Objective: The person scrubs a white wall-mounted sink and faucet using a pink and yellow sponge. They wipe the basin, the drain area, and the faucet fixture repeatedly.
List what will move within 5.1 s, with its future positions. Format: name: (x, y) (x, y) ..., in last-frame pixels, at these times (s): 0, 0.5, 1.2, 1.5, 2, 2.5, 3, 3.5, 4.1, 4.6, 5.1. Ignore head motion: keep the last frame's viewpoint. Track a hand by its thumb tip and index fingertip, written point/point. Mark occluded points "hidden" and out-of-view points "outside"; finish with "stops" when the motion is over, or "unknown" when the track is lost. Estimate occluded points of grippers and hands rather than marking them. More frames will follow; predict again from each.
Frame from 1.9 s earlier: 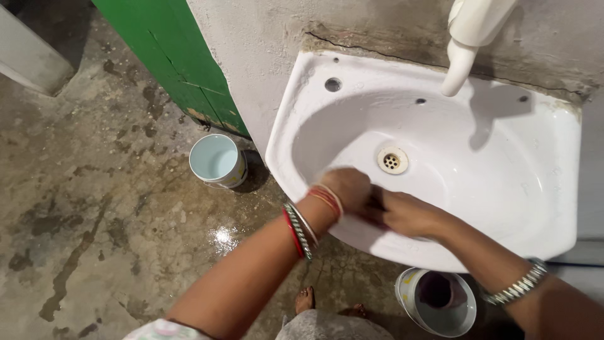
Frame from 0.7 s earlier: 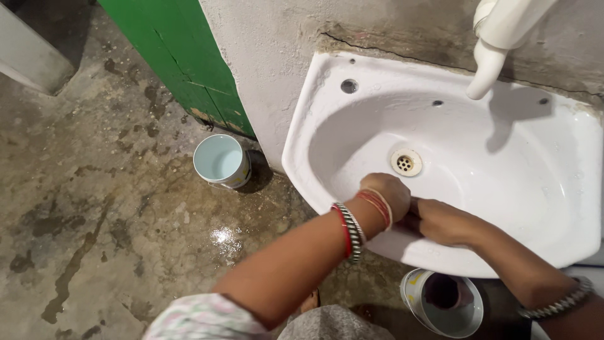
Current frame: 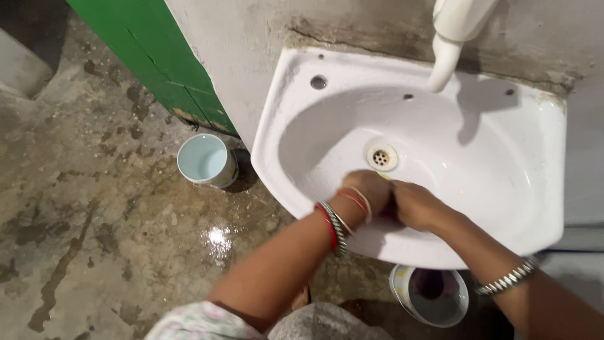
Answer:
pink and yellow scrubbing sponge: (386, 191) (465, 196) (405, 109) (449, 108) (420, 99) (354, 103) (387, 98) (423, 108) (341, 188) (347, 177) (346, 170)
left hand: (386, 205)/(374, 198) (466, 223)/(449, 204) (406, 163)/(401, 150) (414, 138)/(412, 112) (402, 117)/(410, 102) (337, 122)/(332, 116) (375, 130)/(364, 127) (398, 119)/(391, 123) (320, 185)/(311, 178) (341, 197)/(333, 183) (341, 187)/(337, 188)
right hand: (385, 208)/(381, 201) (474, 211)/(461, 197) (423, 129)/(401, 119) (456, 135)/(438, 114) (429, 132)/(414, 121) (360, 134)/(360, 122) (384, 136)/(384, 123) (417, 132)/(410, 121) (351, 198)/(335, 181) (353, 198)/(343, 172) (351, 188)/(353, 176)

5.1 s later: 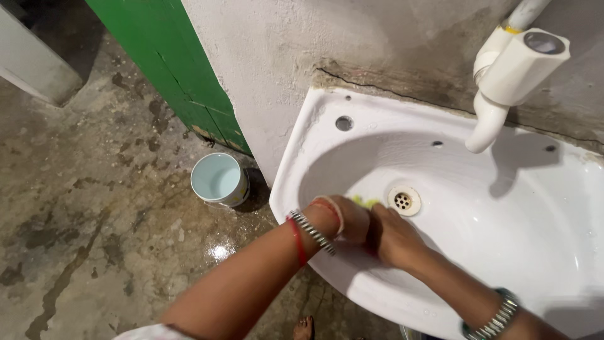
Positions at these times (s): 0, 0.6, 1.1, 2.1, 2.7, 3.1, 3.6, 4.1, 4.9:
pink and yellow scrubbing sponge: (369, 217) (371, 223) (365, 212) (357, 222) (381, 253) (420, 248) (438, 278) (427, 297) (407, 297)
left hand: (363, 239)/(358, 237) (363, 250)/(362, 238) (359, 248)/(360, 228) (360, 244)/(356, 232) (371, 253)/(356, 253) (441, 264)/(424, 265) (475, 307)/(454, 295) (467, 301)/(440, 295) (428, 287)/(405, 303)
right hand: (373, 237)/(376, 223) (378, 255)/(366, 220) (377, 242)/(360, 205) (361, 248)/(353, 219) (391, 268)/(372, 230) (413, 278)/(414, 277) (445, 283)/(432, 267) (426, 297)/(419, 289) (407, 291)/(400, 279)

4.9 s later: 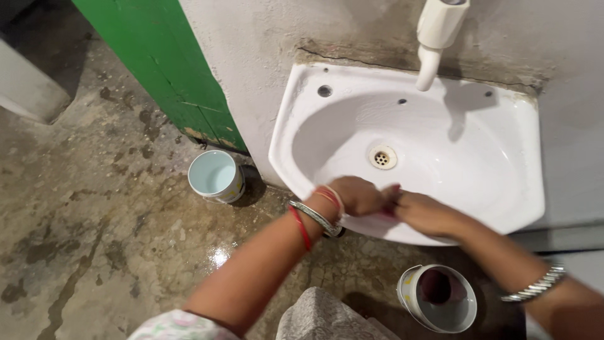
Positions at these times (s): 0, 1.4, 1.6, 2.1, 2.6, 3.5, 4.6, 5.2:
pink and yellow scrubbing sponge: (388, 210) (366, 211) (310, 179) (293, 107) (277, 117) (291, 105) (278, 92) (348, 55)
left hand: (400, 190)/(387, 217) (353, 215)/(346, 216) (304, 198)/(303, 173) (292, 138)/(278, 114) (278, 137)/(275, 136) (284, 106)/(296, 105) (279, 108)/(276, 102) (337, 63)/(340, 57)
right hand: (387, 205)/(382, 204) (371, 214)/(350, 192) (323, 199)/(309, 170) (299, 125)/(278, 107) (281, 133)/(270, 124) (278, 99)/(287, 97) (280, 94)/(270, 90) (356, 79)/(351, 55)

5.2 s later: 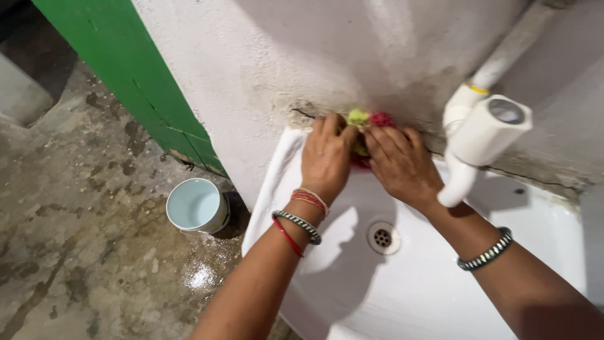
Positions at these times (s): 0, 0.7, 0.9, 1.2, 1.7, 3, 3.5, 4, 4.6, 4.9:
pink and yellow scrubbing sponge: (363, 132) (523, 211) (554, 205) (536, 126) (529, 97) (470, 135) (501, 134) (492, 139) (458, 187) (436, 196)
left hand: (349, 142)/(352, 135) (410, 152)/(405, 138) (469, 133)/(456, 104) (463, 123)/(485, 113) (507, 89)/(503, 71) (401, 94)/(418, 98) (432, 92)/(463, 102) (486, 118)/(500, 96) (480, 119)/(500, 102) (475, 117)/(496, 103)
right hand: (370, 159)/(367, 132) (516, 238)/(515, 206) (550, 202)/(547, 170) (514, 144)/(532, 125) (545, 98)/(565, 63) (462, 97)/(459, 109) (477, 83)/(462, 112) (531, 108)/(489, 106) (511, 163)/(506, 146) (490, 171)/(468, 159)

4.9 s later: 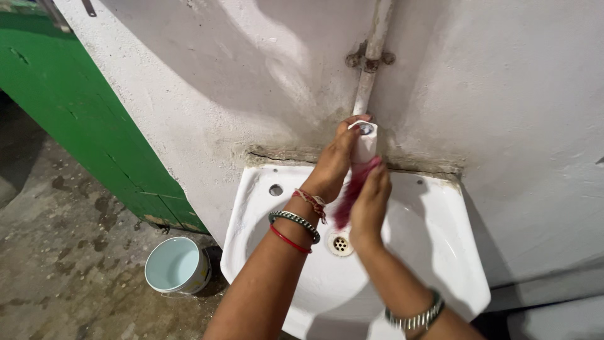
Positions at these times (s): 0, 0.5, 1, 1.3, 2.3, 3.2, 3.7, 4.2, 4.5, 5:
pink and yellow scrubbing sponge: (357, 191) (360, 216) (331, 170) (352, 149) (349, 147) (369, 236) (375, 223) (386, 136) (374, 204) (371, 180)
left hand: (355, 131)/(369, 120) (337, 152)/(347, 146) (316, 170)/(314, 145) (333, 126)/(331, 127) (334, 134)/(335, 127) (380, 252)/(354, 201) (361, 229)/(370, 212) (332, 137)/(340, 121) (345, 122)/(352, 120) (359, 131)/(359, 113)
right hand: (383, 165)/(373, 161) (387, 184)/(376, 175) (347, 176)/(339, 150) (397, 162)/(384, 144) (411, 207)/(398, 205) (372, 214)/(363, 203) (350, 248)/(382, 202) (363, 144)/(395, 108) (349, 212)/(376, 180) (379, 164)/(387, 139)

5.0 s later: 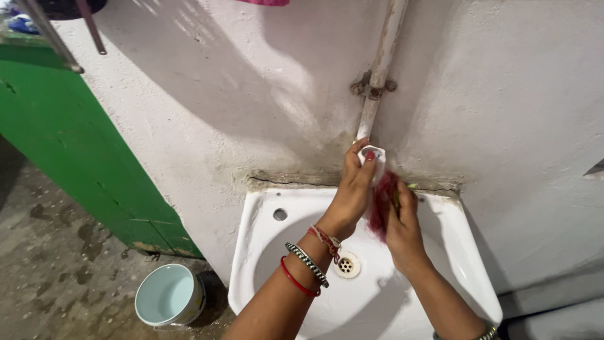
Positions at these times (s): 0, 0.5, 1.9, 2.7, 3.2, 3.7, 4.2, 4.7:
pink and yellow scrubbing sponge: (383, 203) (380, 206) (391, 137) (378, 124) (392, 105) (382, 121) (359, 149) (360, 149)
left hand: (372, 156)/(369, 137) (366, 156)/(373, 146) (379, 135)/(364, 100) (367, 131)/(363, 110) (367, 116)/(368, 99) (369, 131)/(366, 112) (354, 154)/(350, 143) (348, 162)/(344, 150)
right hand: (392, 188)/(397, 162) (396, 195)/(390, 176) (396, 138)/(391, 111) (398, 135)/(384, 115) (406, 119)/(386, 102) (401, 127)/(385, 109) (377, 158)/(367, 143) (393, 152)/(370, 139)

